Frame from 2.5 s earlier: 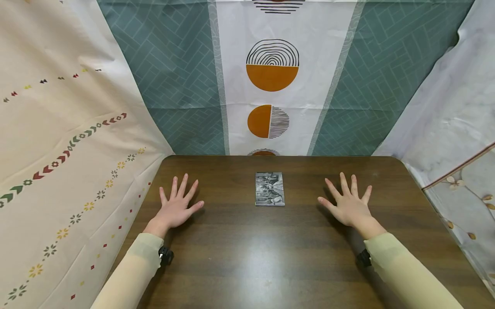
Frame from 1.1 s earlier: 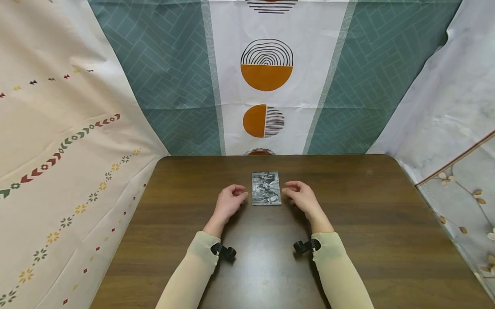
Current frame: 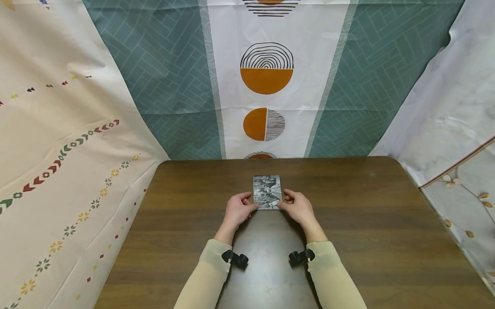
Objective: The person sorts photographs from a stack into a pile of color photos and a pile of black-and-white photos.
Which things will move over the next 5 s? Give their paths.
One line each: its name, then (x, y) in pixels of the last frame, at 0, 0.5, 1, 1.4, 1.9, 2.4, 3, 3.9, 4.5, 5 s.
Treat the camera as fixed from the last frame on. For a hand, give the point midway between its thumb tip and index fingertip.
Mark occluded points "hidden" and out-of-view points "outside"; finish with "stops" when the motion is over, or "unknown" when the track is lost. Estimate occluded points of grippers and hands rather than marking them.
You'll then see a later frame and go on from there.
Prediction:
black-and-white photograph: (268, 192) (267, 192) (267, 192) (267, 192) (267, 191) (267, 187) (242, 191) (208, 191) stops
left hand: (252, 199) (253, 201) (254, 200) (254, 198) (254, 200) (254, 196) (227, 199) (193, 198) stops
right hand: (279, 197) (278, 199) (278, 198) (278, 196) (278, 197) (278, 193) (251, 197) (216, 196) stops

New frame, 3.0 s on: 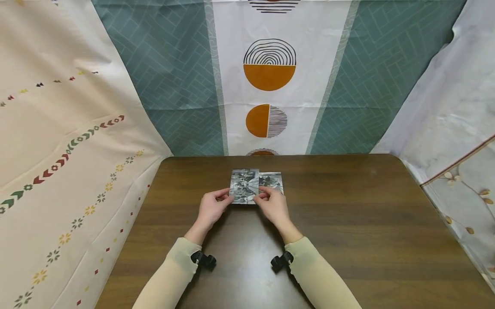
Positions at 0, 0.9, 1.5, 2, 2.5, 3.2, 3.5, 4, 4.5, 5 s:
black-and-white photograph: (244, 186) (211, 187) stops
left hand: (230, 194) (196, 193) (197, 195) (198, 196) (198, 195) (198, 196) (198, 196) (198, 195) (203, 191) (231, 192)
right hand: (253, 193) (219, 192) (220, 193) (219, 193) (220, 193) (220, 193) (220, 193) (220, 193) (225, 190) (254, 186)

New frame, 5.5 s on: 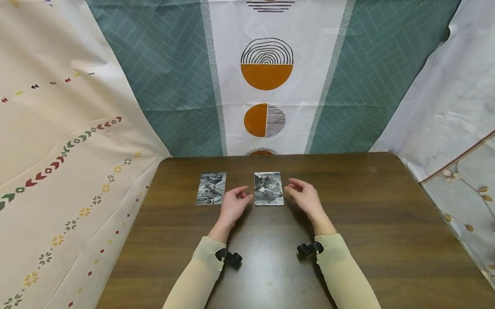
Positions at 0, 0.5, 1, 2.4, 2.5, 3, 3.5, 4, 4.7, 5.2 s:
black-and-white photograph: (268, 188) (268, 188) (269, 188) (268, 187) (268, 186) (268, 183) (268, 182) (269, 182) (265, 182) (257, 184)
right hand: (285, 184) (280, 192) (280, 193) (279, 191) (279, 191) (278, 189) (279, 188) (280, 188) (275, 188) (268, 189)

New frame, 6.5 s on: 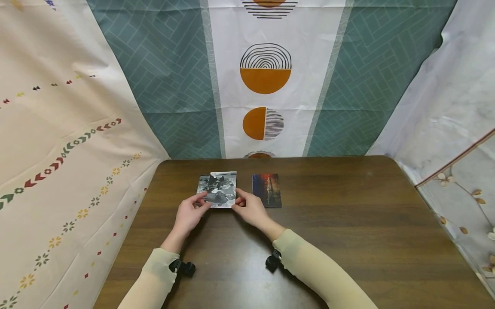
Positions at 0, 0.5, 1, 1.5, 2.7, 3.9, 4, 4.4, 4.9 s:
black-and-white photograph: (221, 190) (213, 190) (208, 189) stops
left hand: (207, 199) (200, 200) (195, 200) stops
right hand: (231, 198) (222, 198) (215, 196) (215, 197) (216, 198) stops

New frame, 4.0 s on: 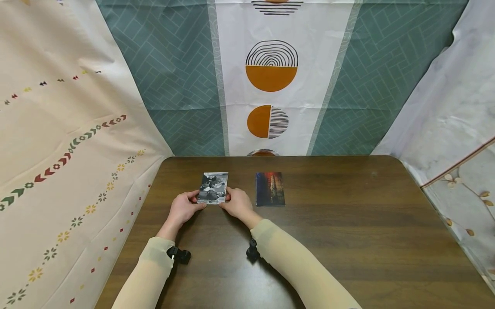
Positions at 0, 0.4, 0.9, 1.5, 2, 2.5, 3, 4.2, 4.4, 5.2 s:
left hand: (199, 198) (200, 198) (200, 198) (200, 196) (221, 194) (249, 195) (259, 194) stops
right hand: (220, 197) (222, 197) (223, 198) (222, 197) (237, 192) (266, 188) (285, 190) (281, 194) stops

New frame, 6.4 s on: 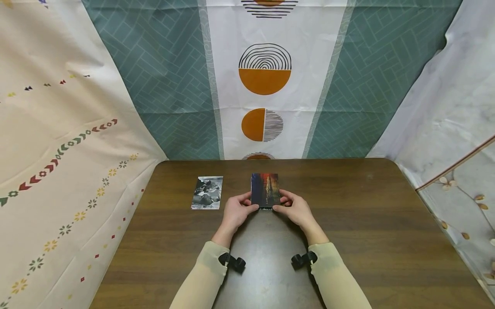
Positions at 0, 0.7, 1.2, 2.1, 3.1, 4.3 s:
red and dark blue color photograph: (265, 190) (265, 189) (270, 188) (307, 190) (321, 195) (320, 194)
left hand: (253, 199) (254, 199) (258, 198) (296, 199) (310, 204) (310, 204)
right hand: (274, 199) (275, 198) (279, 196) (316, 199) (331, 204) (331, 205)

